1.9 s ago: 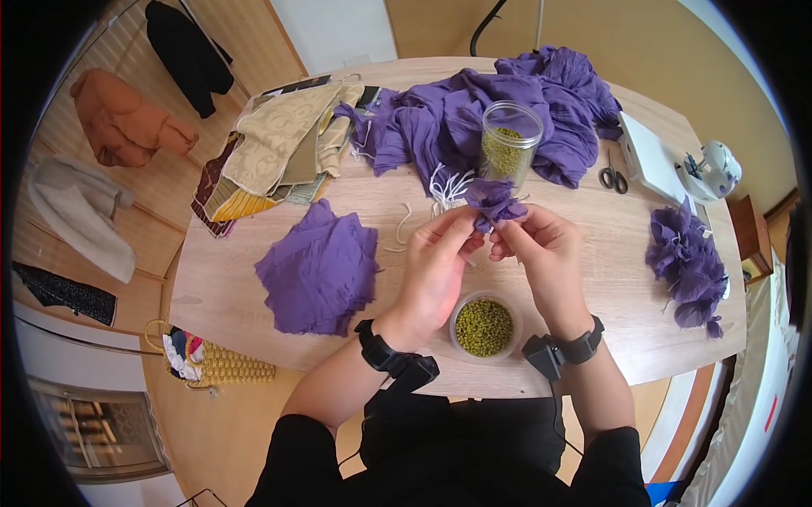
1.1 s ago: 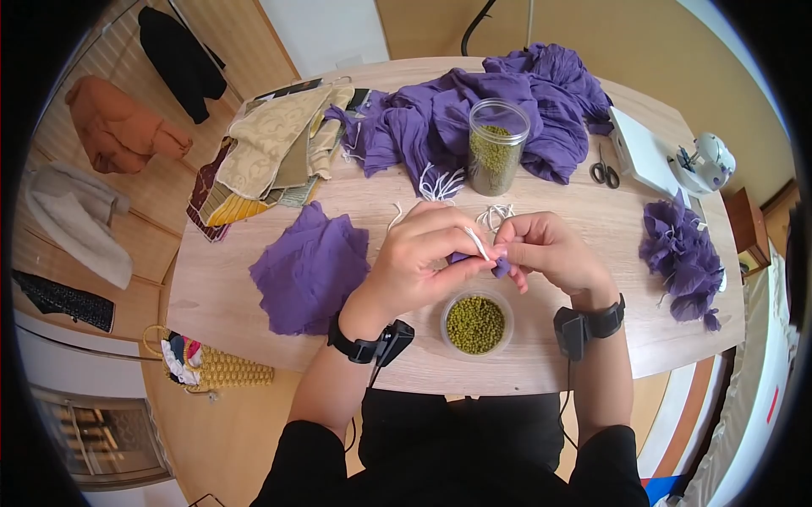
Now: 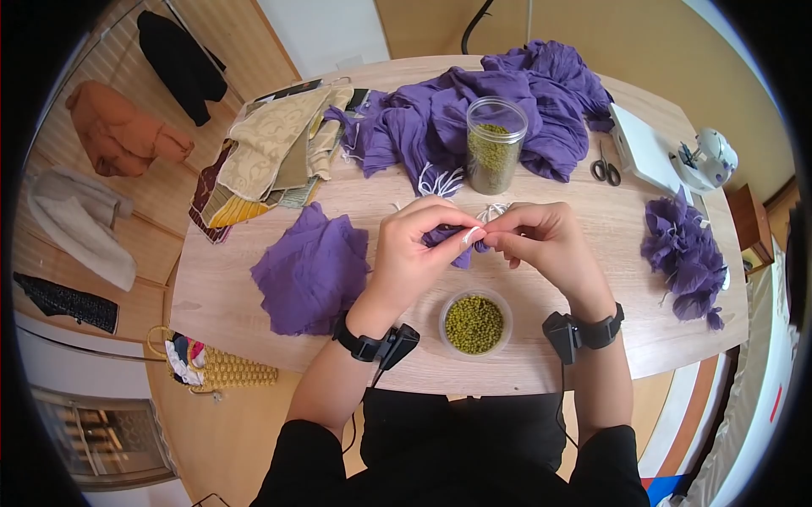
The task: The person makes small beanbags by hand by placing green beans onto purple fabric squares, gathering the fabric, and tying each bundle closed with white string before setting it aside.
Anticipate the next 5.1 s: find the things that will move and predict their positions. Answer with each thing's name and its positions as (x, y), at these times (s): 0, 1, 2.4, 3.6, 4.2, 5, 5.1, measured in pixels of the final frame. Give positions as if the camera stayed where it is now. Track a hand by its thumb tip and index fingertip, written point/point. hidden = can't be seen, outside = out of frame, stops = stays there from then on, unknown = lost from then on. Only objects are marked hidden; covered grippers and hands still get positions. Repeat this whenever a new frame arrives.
purple fabric bundle: (457, 243) (468, 257) (450, 247) (472, 253) (460, 255) (459, 237) (460, 238)
white string: (473, 233) (475, 218) (495, 240) (491, 234) (500, 233) (492, 227) (493, 227)

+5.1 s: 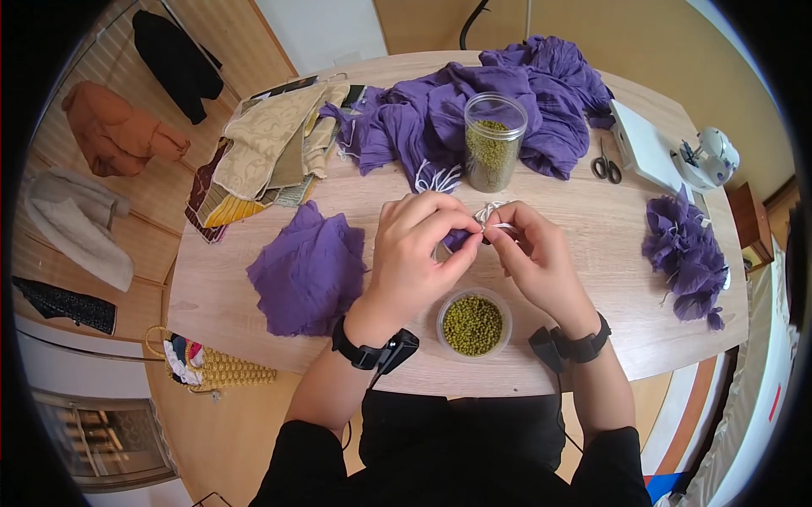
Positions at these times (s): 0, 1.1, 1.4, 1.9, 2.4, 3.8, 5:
purple fabric bundle: (458, 238) (479, 257) (470, 248) (477, 251) (616, 250) hidden hidden
white string: (492, 227) (484, 227) (483, 223) (475, 225) hidden hidden hidden
left hand: (469, 237)/(467, 229) (462, 232)/(458, 228) (450, 226)/(445, 220) (455, 223)/(459, 226) (457, 214)/(460, 212) (318, 329)/(308, 310) (278, 237)/(274, 240)
right hand: (490, 233)/(488, 230) (493, 230)/(493, 225) (496, 229)/(496, 227) (491, 251)/(483, 224) (608, 262)/(615, 240) (447, 304)/(437, 294) (504, 225)/(489, 233)

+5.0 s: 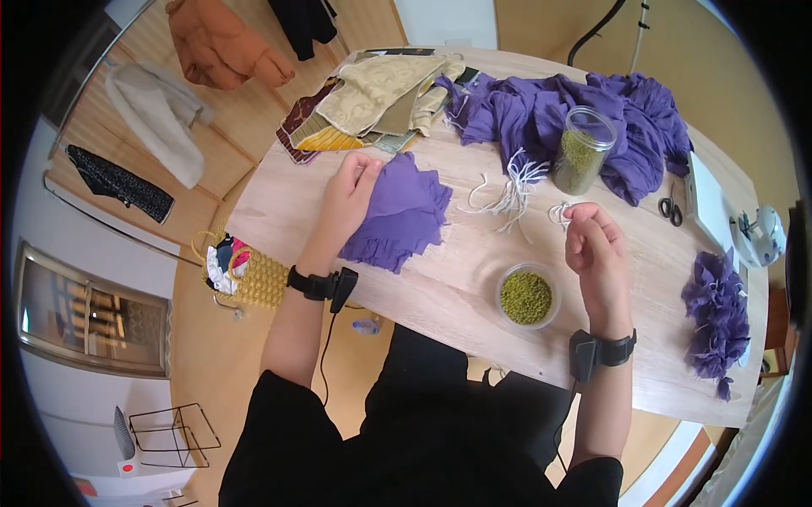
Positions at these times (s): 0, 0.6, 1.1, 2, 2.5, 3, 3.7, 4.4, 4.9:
purple fabric square: (401, 203) (456, 187) (540, 236) (512, 192) (521, 179) (503, 186) (499, 186) (528, 211) (529, 212)
left hand: (380, 168)/(373, 171) (472, 175)/(468, 166) (544, 191)/(540, 174) (492, 151)/(545, 154) (487, 162)/(524, 162) (486, 175)/(509, 153) (458, 155)/(516, 160) (483, 159)/(532, 165) (486, 160)/(536, 167)
right hand: (580, 213)/(566, 216) (563, 231)/(556, 198) (567, 223)/(556, 208) (490, 228)/(502, 199) (496, 226)/(504, 207) (473, 235)/(473, 216) (473, 211)/(483, 171) (529, 308)/(531, 299) (523, 305)/(522, 302)

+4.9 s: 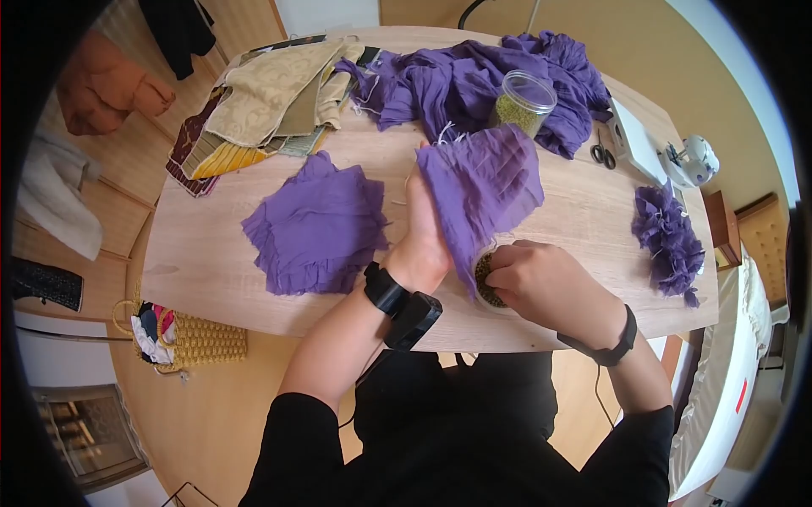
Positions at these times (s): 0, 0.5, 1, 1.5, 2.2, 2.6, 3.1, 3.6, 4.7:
purple fabric square: (480, 189) (477, 190) (478, 188) (481, 192) (483, 210) (488, 205) stops
pinch of green beans: hidden hidden (494, 281) (506, 256) (495, 211) (488, 188) stops
left hand: (430, 143)/(490, 142) (426, 142)/(488, 140) (427, 141)/(488, 143) (436, 146)/(497, 150) (463, 156)/(508, 157) (456, 149)/(507, 150) stops
right hand: (506, 289)/(503, 286) (510, 286)/(509, 279) (507, 284)/(507, 282) (519, 258)/(510, 252) (496, 181)/(487, 174) (509, 187)/(501, 180) (503, 291)/(505, 286) (513, 276)/(503, 269) (525, 159)/(515, 152)

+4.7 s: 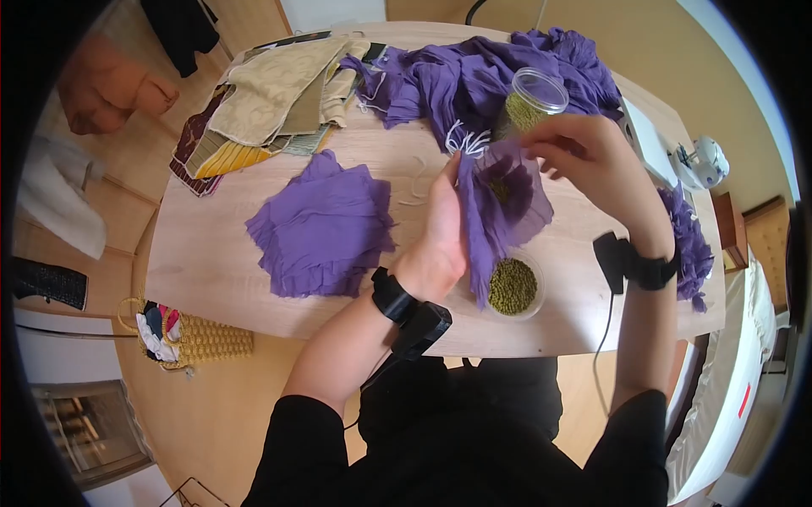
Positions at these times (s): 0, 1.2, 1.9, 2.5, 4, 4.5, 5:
purple fabric square: (500, 203) (480, 210) (492, 215) (534, 205) (546, 233) (589, 199) (572, 205)
left hand: (460, 150)/(514, 152) (470, 147)/(487, 168) (489, 162)/(510, 185) (533, 187)/(541, 174) (521, 205)/(512, 290) (566, 213)/(544, 257) (539, 234)/(539, 255)
right hand: (536, 162)/(526, 154) (520, 239)/(497, 214) (502, 248)/(497, 222) (520, 218)/(520, 213) (511, 271)/(534, 242) (559, 192)/(561, 200) (545, 197)/(559, 215)

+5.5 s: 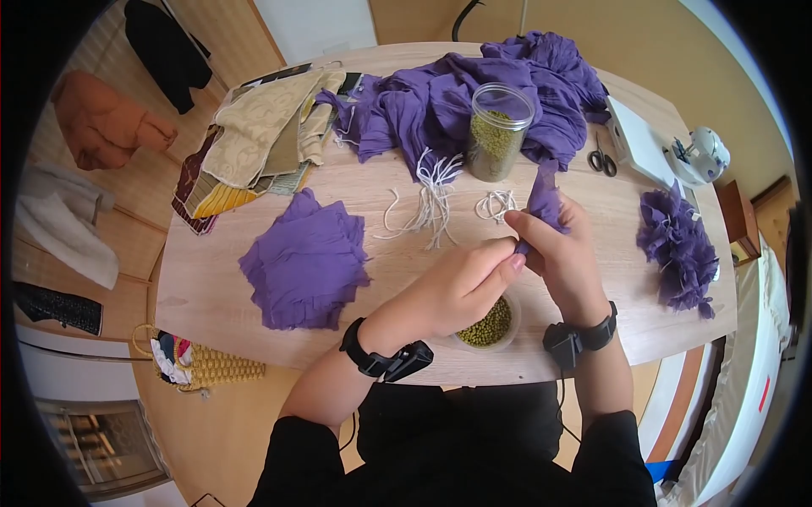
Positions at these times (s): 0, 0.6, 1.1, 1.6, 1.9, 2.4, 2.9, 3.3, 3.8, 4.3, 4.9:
purple fabric square: (542, 209) (520, 217) (433, 164) (452, 175) (460, 174) (464, 177) (465, 178) (465, 177) (482, 182) (495, 191) (477, 179)
white string: (496, 204) (496, 204) (491, 206) (514, 206) (521, 192) (524, 202) (553, 203) (545, 206) (516, 220) (518, 221) (496, 229)
left hand: (518, 262)/(505, 274) (488, 233)/(472, 232) (416, 177)/(419, 211) (445, 192)/(451, 225) (449, 193)/(454, 227) (452, 195)/(455, 231) (452, 196)/(456, 233) (451, 196)/(456, 231) (467, 205)/(468, 238) (478, 217)/(474, 248) (461, 200)/(465, 239)
right hand: (510, 214)/(520, 221) (520, 198)/(527, 208) (503, 220)/(502, 210) (516, 204)/(517, 201) (540, 185)/(539, 183) (538, 190)/(536, 185) (560, 193)/(563, 191) (570, 167)/(560, 173) (532, 200)/(517, 199) (527, 199)/(515, 200) (519, 247)/(498, 204)

